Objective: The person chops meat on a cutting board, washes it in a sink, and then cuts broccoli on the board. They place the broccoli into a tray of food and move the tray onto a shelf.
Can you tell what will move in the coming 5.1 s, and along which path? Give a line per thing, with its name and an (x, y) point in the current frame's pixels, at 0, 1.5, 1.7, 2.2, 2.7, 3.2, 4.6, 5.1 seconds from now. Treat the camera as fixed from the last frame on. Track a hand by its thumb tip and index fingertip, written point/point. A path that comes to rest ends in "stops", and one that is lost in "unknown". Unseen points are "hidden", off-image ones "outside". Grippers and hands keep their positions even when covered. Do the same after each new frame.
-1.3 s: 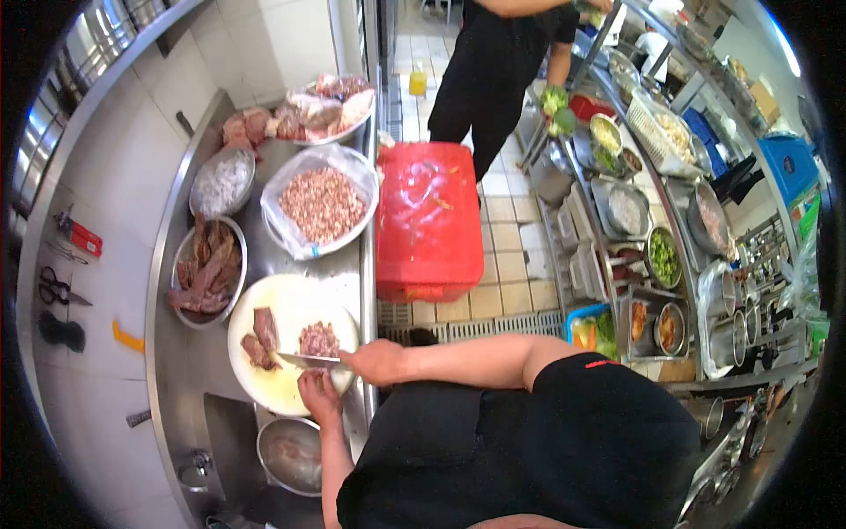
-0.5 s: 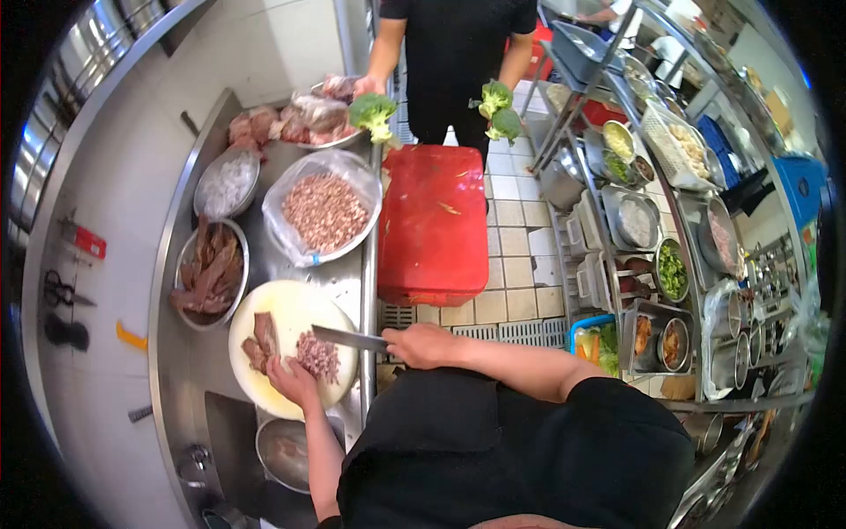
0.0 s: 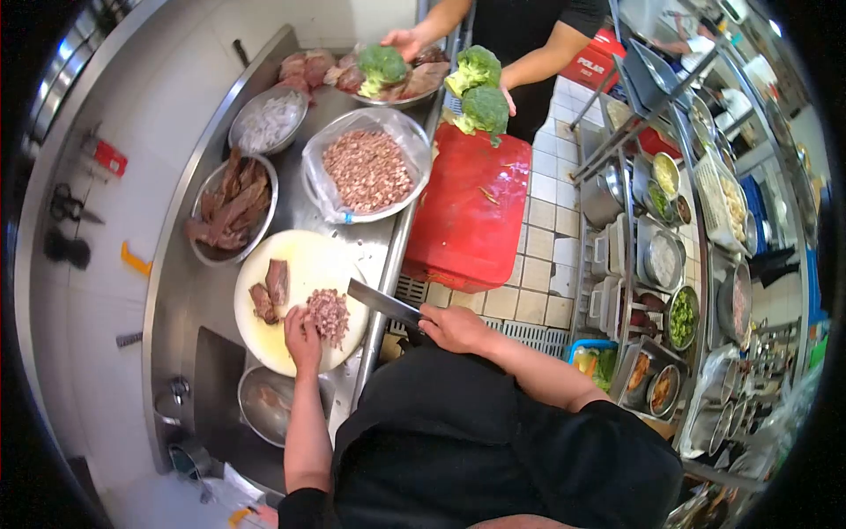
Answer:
steel cleaver with wooden handle: (387, 305) (348, 326) (342, 330) (374, 233) (412, 172) (407, 220) (450, 230) (441, 223)
pile of diced meat: (328, 315) (312, 305) (304, 301) (340, 196) (360, 165) hidden hidden hidden
left hand: (308, 316)/(306, 309) (321, 294)/(302, 284) (305, 296)/(292, 289) (333, 182)/(323, 174) (352, 150)/(346, 149) (298, 310)/(284, 311) (310, 307)/(298, 301) (312, 298)/(295, 298)
right hand: (423, 322)/(427, 315) (359, 324)/(361, 323) (349, 327)/(352, 325) (384, 232)/(387, 225) (439, 188)/(441, 187) (447, 237)/(446, 240) (478, 247)/(474, 246) (469, 241)/(466, 240)

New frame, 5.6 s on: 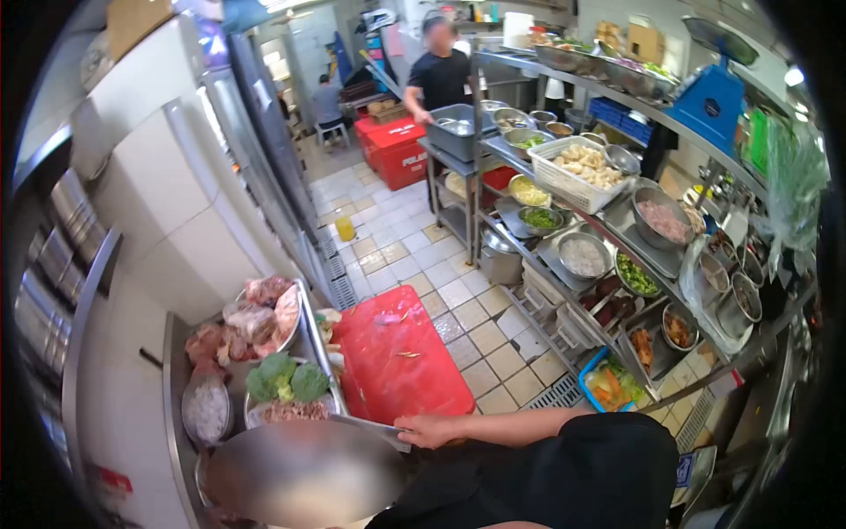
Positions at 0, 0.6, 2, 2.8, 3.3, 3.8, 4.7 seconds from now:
steel cleaver with wooden handle: (377, 427) (382, 475) outside (386, 423) (349, 467) (400, 460) (411, 475)
long chunk of cured meat: (294, 521) (294, 521) (294, 521) (283, 519) (298, 510) (264, 509) (217, 512)
short chunk of cured meat: outside outside outside outside outside outside (221, 519)
left hand: (342, 528)/(333, 526) outside outside/(314, 520) (275, 494)/(261, 492) (315, 517)/(290, 512) (280, 516)/(269, 513) (228, 511)/(209, 507)
right hand: (400, 438)/(401, 434) (410, 475)/(413, 470) outside (409, 433)/(411, 434) (382, 470)/(385, 467) (431, 467)/(434, 461) (443, 480)/(446, 472)

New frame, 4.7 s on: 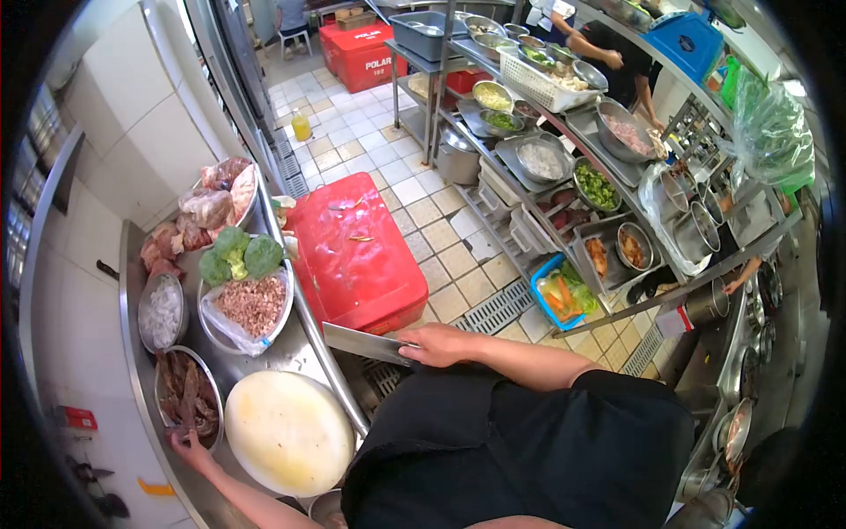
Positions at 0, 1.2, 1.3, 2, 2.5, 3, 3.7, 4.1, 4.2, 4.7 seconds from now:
steel cleaver with wooden handle: (369, 345) (363, 369) (355, 377) (343, 389) (317, 429) (285, 370) (276, 431) (312, 461) (309, 499) (277, 443)
left hand: (188, 427)/(170, 427) (241, 472)/(239, 467) (242, 472)/(240, 467) outside outside outside outside outside outside outside
right hand: (403, 349)/(405, 342) (402, 369)/(403, 361) (395, 375)/(393, 367) (370, 384)/(354, 380) (328, 420)/(311, 431) (301, 360)/(283, 370) (291, 421)/(278, 431) (324, 450)/(311, 460) (319, 487)/(308, 492) (303, 443)/(286, 440)

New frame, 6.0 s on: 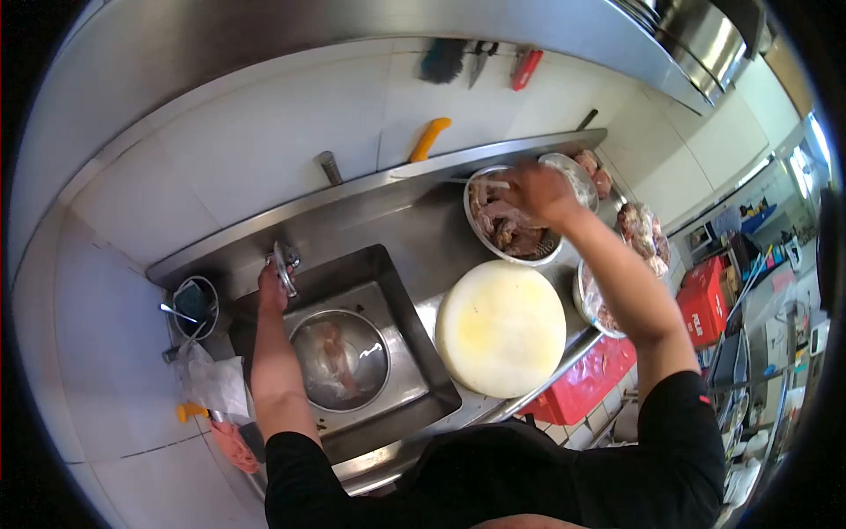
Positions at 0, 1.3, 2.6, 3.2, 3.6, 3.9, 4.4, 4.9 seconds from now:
steel cleaver with wooden handle: (473, 183) (397, 149) stops
yellow-handled chef's knife: (428, 139) (445, 129) (550, 371) (649, 362) (649, 400) (646, 386) (633, 358) (564, 369)
broccoli head: (639, 276) (639, 276) (639, 276) (639, 276) (641, 277) (650, 275) (618, 308) (543, 337)
left hand: (269, 255)/(278, 255) (264, 256)/(273, 265) (297, 340)/(281, 333) (629, 282)/(622, 276) (634, 284)/(621, 273) (646, 271)/(633, 274) (605, 315)/(589, 308) (532, 346)/(515, 335)
right hand: (506, 192)/(507, 180) (452, 100)/(457, 110) (586, 404)/(582, 396) (644, 394)/(641, 394) (642, 422)/(639, 423) (641, 414)/(638, 412) (640, 395)/(641, 384) (594, 397)/(590, 373)

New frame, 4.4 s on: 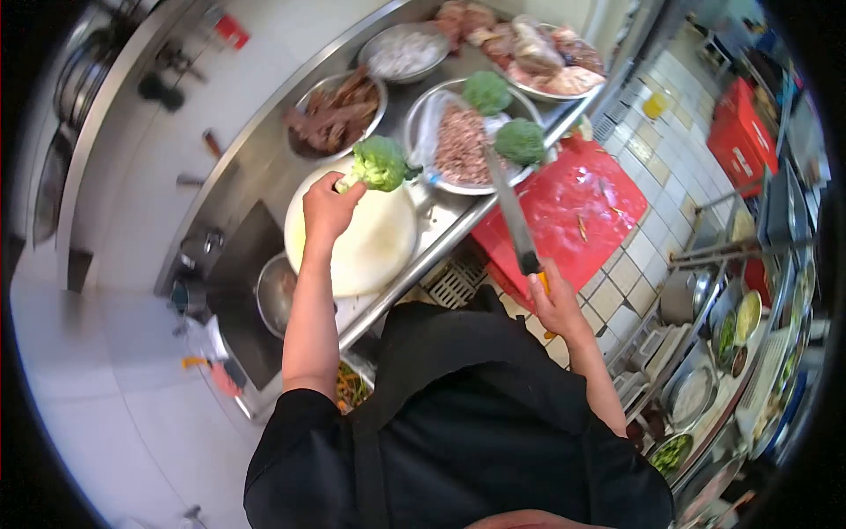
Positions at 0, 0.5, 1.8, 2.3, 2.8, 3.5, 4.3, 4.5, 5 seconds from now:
yellow-handled chef's knife: (513, 218) (369, 256) (399, 239) (362, 258) (362, 261) (362, 263) (361, 256) (360, 255) (370, 247)
broccoli head: (377, 164) (322, 229) (306, 228) (328, 227) (330, 230) (322, 238) (327, 230) stops
left hand: (362, 180)/(350, 179) (328, 240)/(310, 234) (311, 245)/(295, 233) (331, 247)/(321, 227) (332, 249)/(324, 229) (325, 249)/(315, 232) (324, 239)/(319, 224) (326, 242)/(320, 226) (308, 233)/(315, 236)
right hand: (529, 277)/(533, 258) (415, 286)/(396, 254) (427, 285)/(425, 251) (407, 300)/(392, 266) (399, 296)/(385, 263) (402, 299)/(385, 265) (392, 280)/(377, 249) (394, 282)/(381, 249) (410, 286)/(400, 252)

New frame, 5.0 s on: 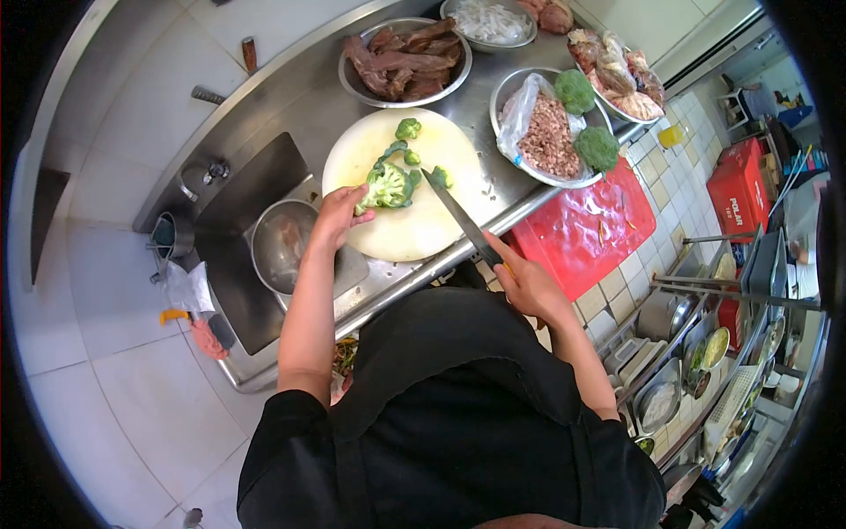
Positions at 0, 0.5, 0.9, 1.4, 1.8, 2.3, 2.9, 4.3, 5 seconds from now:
yellow-handled chef's knife: (460, 217) (439, 223) (449, 223) (430, 214) (427, 212) (420, 204) (430, 220) (447, 233) (417, 225)
broccoli head: (387, 184) (384, 181) (383, 178) (383, 180) (380, 180) (385, 180) (385, 182) (380, 172) (364, 191)
left hand: (365, 183)/(367, 187) (376, 200)/(368, 183) (367, 192)/(361, 179) (363, 186)/(360, 175) (361, 184)/(359, 174) (368, 185)/(366, 170) (367, 192)/(366, 172) (366, 188)/(352, 185) (345, 193)/(354, 205)
right hand: (501, 267)/(494, 228) (489, 271)/(475, 234) (495, 271)/(484, 235) (474, 255)/(458, 220) (472, 254)/(455, 220) (466, 243)/(446, 208) (470, 254)/(457, 218) (491, 281)/(483, 242) (471, 276)/(457, 238)

